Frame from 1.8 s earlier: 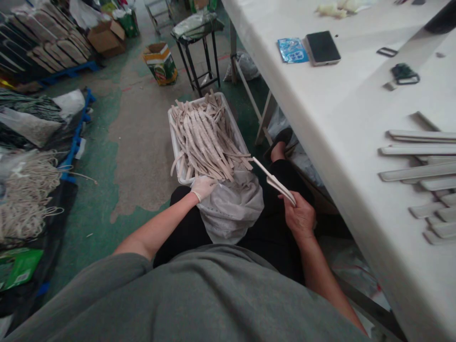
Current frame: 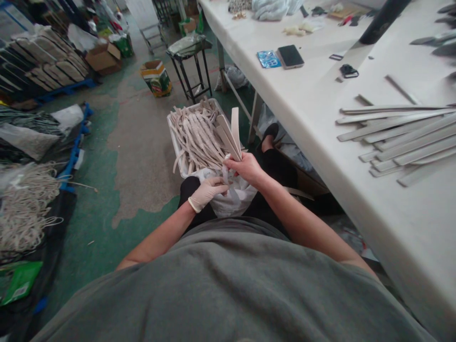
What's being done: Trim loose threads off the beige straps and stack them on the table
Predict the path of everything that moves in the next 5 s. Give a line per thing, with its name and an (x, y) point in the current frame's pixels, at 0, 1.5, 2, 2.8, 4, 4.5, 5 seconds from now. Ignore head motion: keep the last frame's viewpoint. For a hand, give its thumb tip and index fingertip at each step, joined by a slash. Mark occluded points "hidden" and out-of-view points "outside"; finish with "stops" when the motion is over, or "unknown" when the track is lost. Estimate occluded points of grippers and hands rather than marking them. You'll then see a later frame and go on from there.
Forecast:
bunch of beige straps: (232, 139) (246, 133) (238, 168) (221, 192) (203, 178) (206, 177) (208, 180)
thin translucent strap sleeve: (226, 178) (234, 182) (131, 161) (188, 192) (181, 190) (174, 190) (174, 194)
left hand: (231, 188)/(229, 187) (236, 207)/(229, 211) (59, 144)/(60, 145) (199, 189)/(202, 193) (202, 189)/(205, 192) (190, 186)/(193, 187) (194, 191)/(197, 191)
right hand: (223, 162)/(226, 165) (235, 150)/(238, 154) (238, 175)/(240, 181) (221, 210)/(227, 212) (210, 194)/(219, 199) (204, 190)/(213, 195) (208, 194)/(218, 198)

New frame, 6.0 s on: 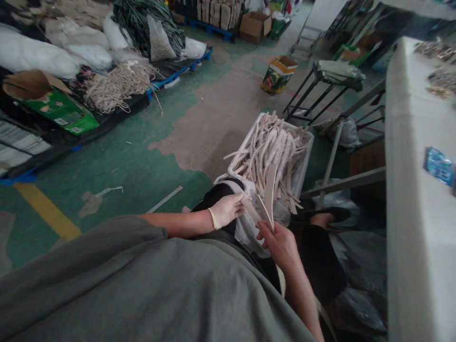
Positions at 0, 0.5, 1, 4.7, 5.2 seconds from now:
bunch of beige straps: (266, 205) (273, 213) (314, 238) (318, 217) (322, 218)
thin translucent strap sleeve: (234, 184) (235, 189) (245, 200) hidden hidden
left hand: (245, 195)/(248, 199) (250, 199)/(253, 204) (244, 196)/(251, 199) (288, 161)/(284, 148) (287, 157)/(285, 146)
right hand: (258, 219)/(259, 234) (262, 229)/(262, 243) (284, 253)/(277, 238) (312, 224)/(301, 221) unknown

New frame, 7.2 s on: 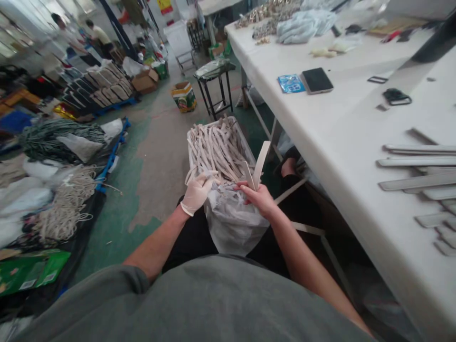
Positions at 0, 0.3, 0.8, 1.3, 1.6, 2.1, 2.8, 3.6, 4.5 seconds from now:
bunch of beige straps: (256, 171) (247, 181) (239, 217) (250, 202) (253, 193) (255, 190) (270, 190) (232, 214) (213, 208)
thin translucent strap sleeve: (214, 181) (213, 192) (223, 236) (227, 232) (230, 211) (236, 218) (190, 179) (187, 218) (189, 218)
left hand: (215, 179)/(218, 174) (211, 187)/(220, 185) (220, 223)/(233, 216) (228, 226)/(238, 216) (231, 221)/(235, 224) (240, 234)/(238, 232) (179, 172)/(187, 177) (199, 215)/(200, 223) (204, 216)/(204, 221)
right hand: (240, 186)/(236, 185) (225, 200)/(223, 201) (233, 204)/(229, 221) (229, 217)/(234, 218) (232, 215)/(233, 218) (234, 212)/(236, 215) (250, 203)/(246, 203) (220, 235)/(225, 251) (210, 230)/(214, 238)

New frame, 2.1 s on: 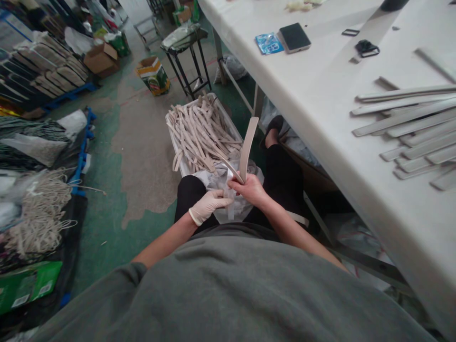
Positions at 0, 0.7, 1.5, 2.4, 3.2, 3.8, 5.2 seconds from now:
bunch of beige straps: (244, 158) (258, 156) (226, 184) (206, 183) (194, 169) (199, 168) (196, 181)
thin translucent strap sleeve: (230, 188) (178, 156) (181, 199) (183, 197) (172, 195) (171, 197) (180, 196)
left hand: (235, 201)/(233, 200) (164, 150)/(173, 155) (193, 194)/(195, 200) (198, 193)/(199, 198) (182, 191)/(187, 192) (184, 194)/(188, 197) (204, 192)/(210, 193)
right hand: (228, 182)/(230, 185) (242, 171)/(237, 173) (216, 205)/(223, 219) (206, 203)/(211, 211) (195, 191)/(195, 181) (203, 195)/(221, 202) (207, 196)/(220, 201)

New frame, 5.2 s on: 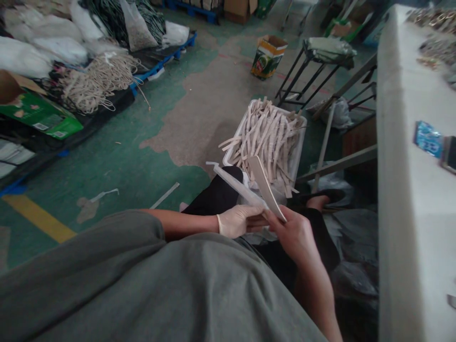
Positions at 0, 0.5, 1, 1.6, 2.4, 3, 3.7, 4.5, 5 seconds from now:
bunch of beige straps: (268, 191) (279, 194) (347, 228) (305, 223) (392, 222) (330, 195) (317, 181) (308, 173) (301, 289)
thin translucent strap sleeve: (237, 185) (241, 190) (249, 197) (244, 197) (265, 211) (296, 207) hidden hidden hidden
left hand: (264, 204)/(264, 209) (264, 207)/(264, 211) (258, 203)/(259, 206) (271, 217)/(267, 230) (276, 193)/(279, 197) (303, 221)/(308, 210) unknown
right hand: (270, 214)/(272, 226) (276, 220)/(271, 213) (291, 237)/(282, 232) (274, 221)/(270, 219) (330, 223)/(311, 220) (308, 207)/(294, 209) unknown

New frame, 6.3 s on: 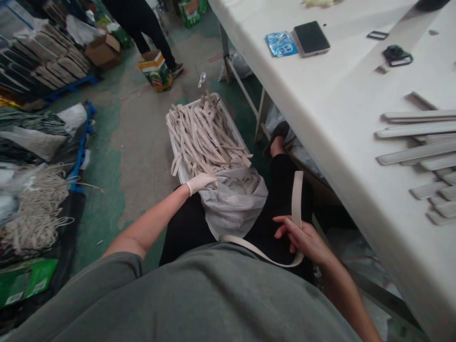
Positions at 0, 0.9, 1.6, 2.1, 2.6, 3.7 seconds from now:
bunch of beige straps: (296, 215) (232, 147) (256, 177) (205, 222) (199, 219) (178, 215)
thin translucent strap sleeve: hidden (223, 219) (136, 197) (179, 195) (175, 198) (158, 216)
left hand: (219, 177)/(219, 183) (227, 241)/(225, 235) (58, 166)/(59, 166) (172, 189)/(179, 194) (173, 191)/(178, 197) (175, 210)/(178, 214)
right hand: (282, 218)/(273, 220) (219, 186)/(219, 191) (229, 206)/(228, 203) (204, 253)/(218, 274) (200, 245)/(213, 265) (182, 218)/(178, 202)

